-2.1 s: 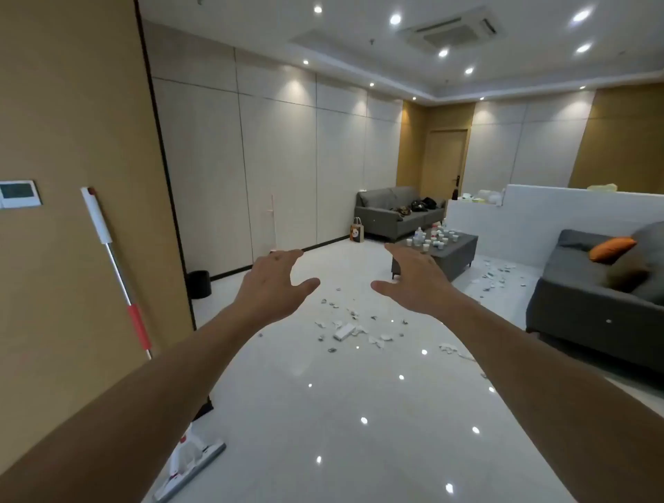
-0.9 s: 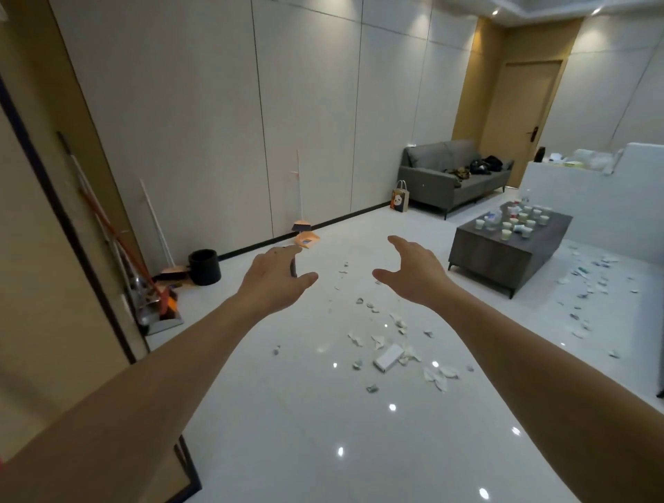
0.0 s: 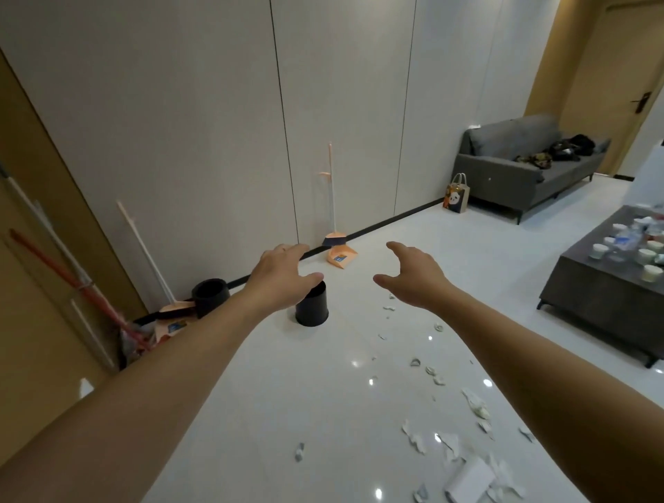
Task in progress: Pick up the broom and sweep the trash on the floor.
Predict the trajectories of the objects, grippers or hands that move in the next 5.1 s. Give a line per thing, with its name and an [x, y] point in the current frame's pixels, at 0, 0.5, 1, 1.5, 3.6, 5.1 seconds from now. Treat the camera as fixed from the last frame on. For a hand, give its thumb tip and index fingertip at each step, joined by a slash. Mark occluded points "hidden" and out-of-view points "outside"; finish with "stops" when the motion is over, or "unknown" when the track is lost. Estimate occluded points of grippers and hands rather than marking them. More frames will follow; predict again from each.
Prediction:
peach broom with white handle: [333, 202] [333, 202] [333, 202] [333, 202] [342, 205] [378, 246]
left hand: [320, 271]/[305, 243] [323, 184]/[315, 173] [336, 162]/[331, 153] [338, 153]/[333, 148] [328, 179]/[326, 179] [400, 211]/[407, 216]
right hand: [374, 274]/[389, 240] [355, 192]/[368, 176] [357, 164]/[366, 156] [350, 158]/[356, 153] [333, 185]/[333, 185] [372, 221]/[370, 222]

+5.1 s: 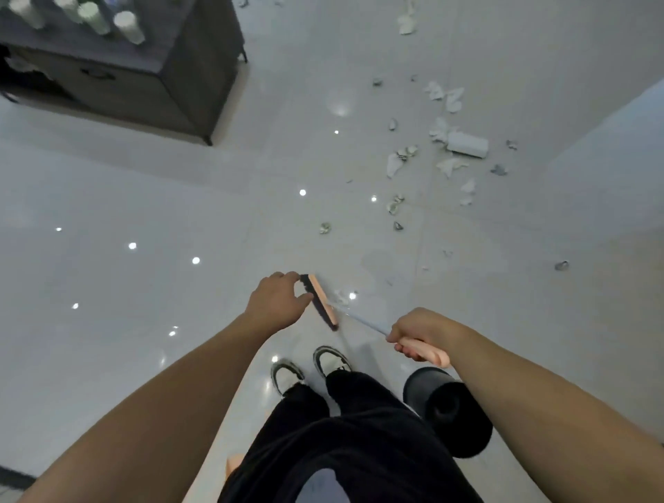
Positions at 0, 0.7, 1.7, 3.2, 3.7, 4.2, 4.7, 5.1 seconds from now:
peach broom with white handle: [365, 324] [325, 252] [314, 88] outside outside outside outside outside
left hand: [309, 291]/[296, 275] [283, 218]/[278, 201] [285, 87]/[279, 81] outside outside outside outside outside
right hand: [394, 341]/[397, 347] [331, 281]/[332, 282] [323, 109]/[322, 111] outside outside outside outside outside

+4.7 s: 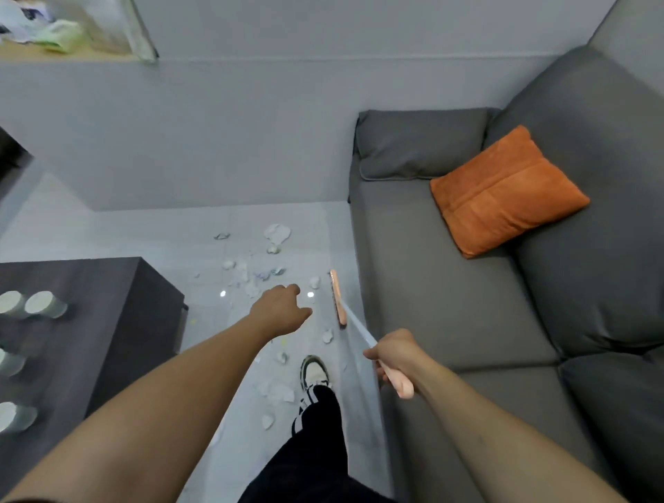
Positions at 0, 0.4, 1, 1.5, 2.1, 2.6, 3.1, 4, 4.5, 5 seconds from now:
peach broom with white handle: [361, 329] [327, 205] [244, 134] [221, 149] [221, 163] [139, 138] [50, 155] [178, 158] [238, 150] [272, 121]
left hand: [308, 308]/[294, 290] [270, 200]/[258, 196] [222, 166]/[208, 178] [219, 176]/[209, 192] [200, 183]/[192, 194] [138, 169]/[127, 185] [88, 167]/[83, 185] [163, 173]/[154, 189] [222, 171]/[212, 183] [270, 153]/[260, 167]
right hand: [369, 358]/[372, 362] [336, 224]/[340, 226] [263, 141]/[262, 136] [240, 150]/[241, 148] [233, 155]/[235, 153] [160, 136]/[157, 133] [72, 151]/[71, 151] [195, 145]/[196, 145] [253, 145]/[251, 139] [280, 131]/[279, 125]

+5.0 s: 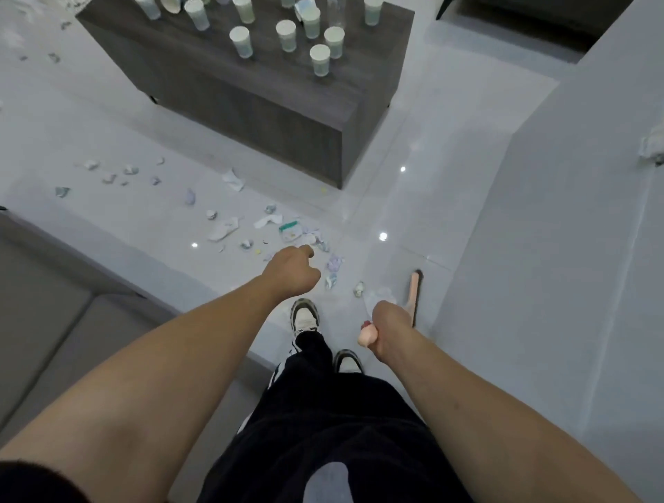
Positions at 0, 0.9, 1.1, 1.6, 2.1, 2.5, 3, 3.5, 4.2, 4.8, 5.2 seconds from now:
peach broom with white handle: [396, 311] [317, 250] [292, 217] [259, 139] [270, 132] [282, 133] [238, 147] [249, 235] [279, 160] [227, 157] [183, 229]
left hand: [312, 269]/[309, 250] [245, 258]/[243, 240] [233, 235]/[231, 223] [207, 160]/[206, 153] [224, 166]/[217, 166] [249, 178]/[241, 179] [206, 206]/[197, 204] [219, 273]/[214, 277] [234, 194]/[219, 202] [213, 226]/[197, 233] [166, 278]/[157, 285]
right hand: [374, 317]/[373, 315] [318, 272]/[316, 273] [298, 233]/[295, 230] [278, 161]/[273, 167] [288, 150]/[288, 148] [293, 159]/[290, 156] [264, 167]/[263, 159] [264, 219]/[265, 219] [298, 148]/[297, 147] [249, 151]/[248, 145] [193, 210]/[199, 212]

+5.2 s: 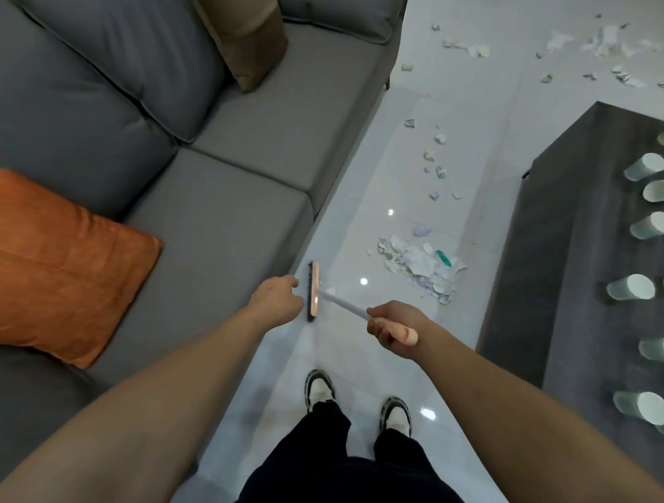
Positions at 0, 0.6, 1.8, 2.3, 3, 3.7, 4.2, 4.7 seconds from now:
peach broom with white handle: [348, 306] [391, 241] [489, 197] [448, 245] [479, 105] [477, 122] [452, 118] [498, 54]
left hand: [297, 299]/[294, 284] [311, 236]/[312, 225] [466, 130]/[474, 137] [464, 146]/[473, 155] [455, 78]/[462, 87] [475, 95]/[483, 107] [473, 105]/[481, 115] [478, 66]/[483, 73]
right hand: [369, 315]/[369, 319] [389, 267]/[395, 260] [457, 204]/[468, 196] [427, 231]/[427, 232] [460, 106]/[465, 101] [456, 114]/[458, 110] [439, 105]/[445, 110] [486, 61]/[483, 64]

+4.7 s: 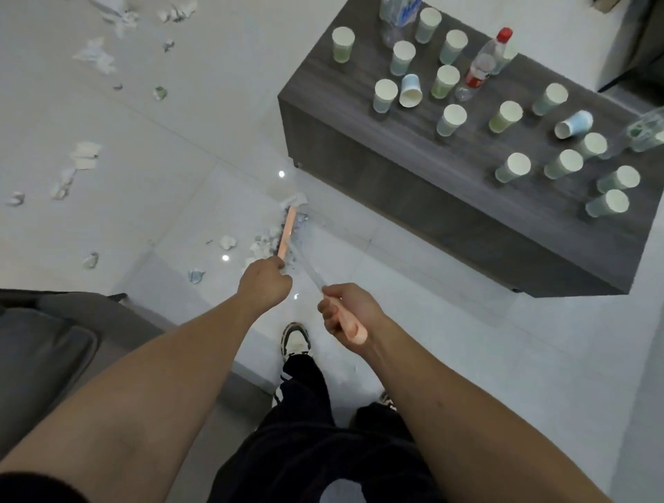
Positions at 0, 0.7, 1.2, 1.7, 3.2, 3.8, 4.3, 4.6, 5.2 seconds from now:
peach broom with white handle: [311, 273] [339, 211] [392, 344] [514, 459] [221, 240] [105, 258] [67, 172] [46, 119] [171, 158]
left hand: [282, 276]/[281, 262] [297, 260]/[281, 251] [358, 388]/[332, 384] outside [189, 325]/[172, 322] [50, 302]/[46, 299] outside outside [108, 144]/[127, 139]
right hand: [325, 296]/[325, 298] [356, 229]/[357, 230] [413, 340]/[412, 336] [518, 439]/[513, 436] [246, 243]/[243, 237] [119, 236]/[131, 238] [98, 175]/[95, 168] [74, 137]/[73, 135] [169, 190]/[163, 185]

